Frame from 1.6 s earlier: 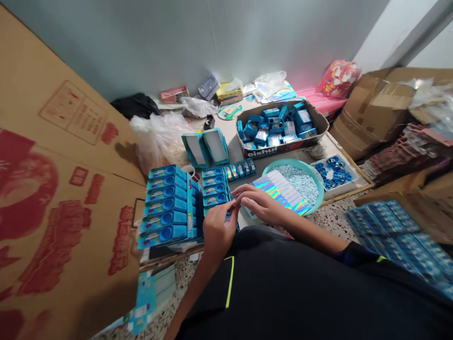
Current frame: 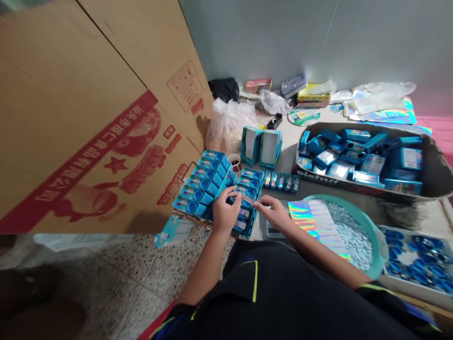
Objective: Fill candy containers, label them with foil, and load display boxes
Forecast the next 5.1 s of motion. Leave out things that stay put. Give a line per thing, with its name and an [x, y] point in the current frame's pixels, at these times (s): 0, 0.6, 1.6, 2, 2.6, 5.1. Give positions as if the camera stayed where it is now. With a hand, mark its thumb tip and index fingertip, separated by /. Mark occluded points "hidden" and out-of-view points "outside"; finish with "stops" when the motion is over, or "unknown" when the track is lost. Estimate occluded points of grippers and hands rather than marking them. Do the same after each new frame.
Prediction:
left hand: [240, 194]/[237, 187] [238, 196]/[240, 192] [239, 190]/[234, 178] [240, 189]/[239, 179] [241, 190]/[238, 183] [249, 193]/[247, 186]
right hand: [253, 203]/[257, 210] [253, 205]/[258, 211] [318, 218]/[319, 219] [337, 244]/[350, 245] [337, 249]/[343, 248] [335, 246]/[338, 253]

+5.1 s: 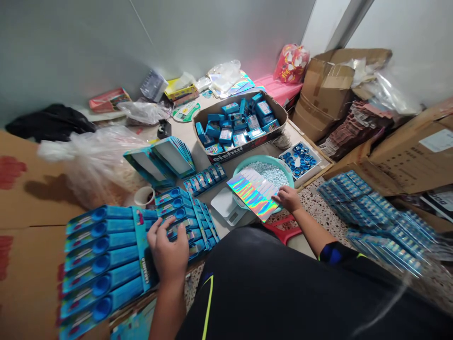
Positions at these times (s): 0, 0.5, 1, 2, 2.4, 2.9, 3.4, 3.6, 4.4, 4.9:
small foil label strip: hidden hidden hidden hidden hidden [210, 235] [178, 235] [181, 222] [195, 228] [194, 226]
left hand: [181, 224]/[175, 219] [183, 223]/[179, 220] [179, 222]/[169, 217] [179, 224]/[169, 218] [197, 223]/[186, 213] [211, 240]/[212, 232] [169, 241]/[173, 233] [178, 235]/[181, 228] [197, 232]/[199, 223] [190, 228]/[192, 224]
right hand: [273, 195]/[278, 197] [272, 198]/[281, 197] [272, 198]/[280, 200] [276, 198]/[275, 188] [265, 198]/[260, 179] [216, 236]/[195, 221] [185, 242]/[187, 220] [181, 241]/[183, 231] [196, 233]/[196, 236] [194, 229]/[198, 227]

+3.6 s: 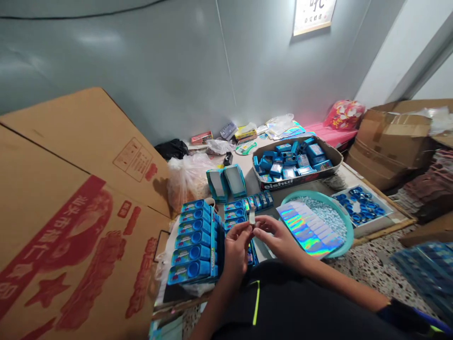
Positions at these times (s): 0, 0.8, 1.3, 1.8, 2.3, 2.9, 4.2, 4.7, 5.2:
holographic foil sticker sheet: [309, 229] [309, 229] [309, 229] [309, 229] [309, 229] [309, 229] [302, 219] [307, 222] [309, 221]
small foil label strip: [252, 218] [258, 229] [255, 229] [243, 220] [243, 224] [243, 225] hidden hidden hidden
left hand: [250, 227]/[248, 225] [262, 231]/[261, 227] [253, 228]/[252, 227] [236, 217]/[238, 219] [236, 221]/[239, 224] [234, 221]/[237, 225] [244, 220]/[239, 206] [249, 213]/[244, 207] [251, 214]/[248, 209]
right hand: [254, 230]/[252, 226] [258, 233]/[257, 237] [255, 231]/[255, 233] [248, 220]/[240, 210] [248, 222]/[240, 207] [247, 221]/[241, 205] [309, 231]/[311, 225] [334, 234]/[343, 231] [337, 238]/[340, 236]

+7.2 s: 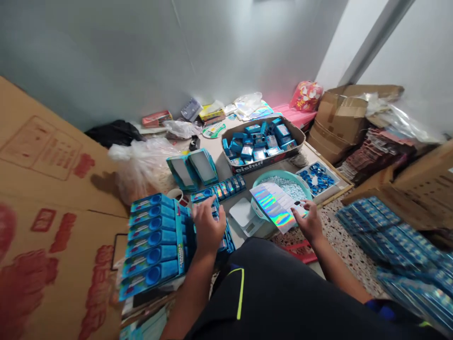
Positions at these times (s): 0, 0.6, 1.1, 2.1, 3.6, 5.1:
small foil label strip: [300, 211] [232, 207] [214, 215] [204, 204] [206, 194] [206, 200]
left hand: [223, 209]/[220, 199] [235, 208]/[232, 205] [208, 209]/[210, 212] [200, 200]/[186, 201] [195, 192]/[197, 193] [197, 199]/[197, 197]
right hand: [294, 210]/[300, 207] [249, 189]/[239, 208] [226, 213]/[216, 193] [214, 202]/[209, 206] [212, 187]/[212, 187] [213, 197]/[214, 196]

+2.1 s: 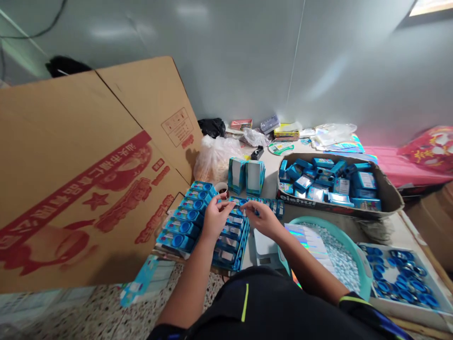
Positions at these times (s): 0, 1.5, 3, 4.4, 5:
small foil label strip: [237, 207] [244, 199] [242, 203] hidden hidden
left hand: [236, 202]/[226, 195] [237, 193]/[238, 193] [236, 198]/[236, 196] [246, 196]/[240, 192] [256, 226]/[259, 214]
right hand: [246, 211]/[240, 211] [251, 196]/[251, 196] [247, 204]/[249, 204] [315, 277]/[323, 269] [296, 284]/[311, 270]

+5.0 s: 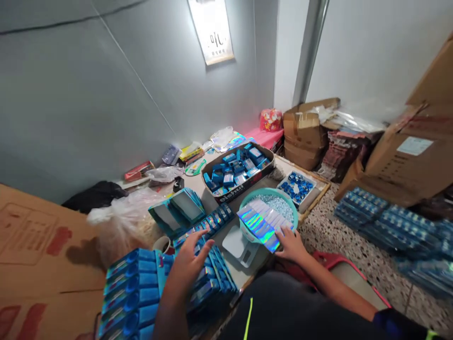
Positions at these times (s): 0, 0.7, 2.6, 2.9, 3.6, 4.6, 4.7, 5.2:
holographic foil sticker sheet: [264, 223] [269, 217] [191, 277] outside hidden hidden hidden hidden
left hand: [212, 242]/[210, 231] [275, 246]/[272, 237] [182, 269]/[181, 257] outside unknown
right hand: [277, 251]/[276, 232] [294, 223]/[294, 220] [214, 225]/[224, 230] [179, 275]/[180, 270] outside outside outside outside

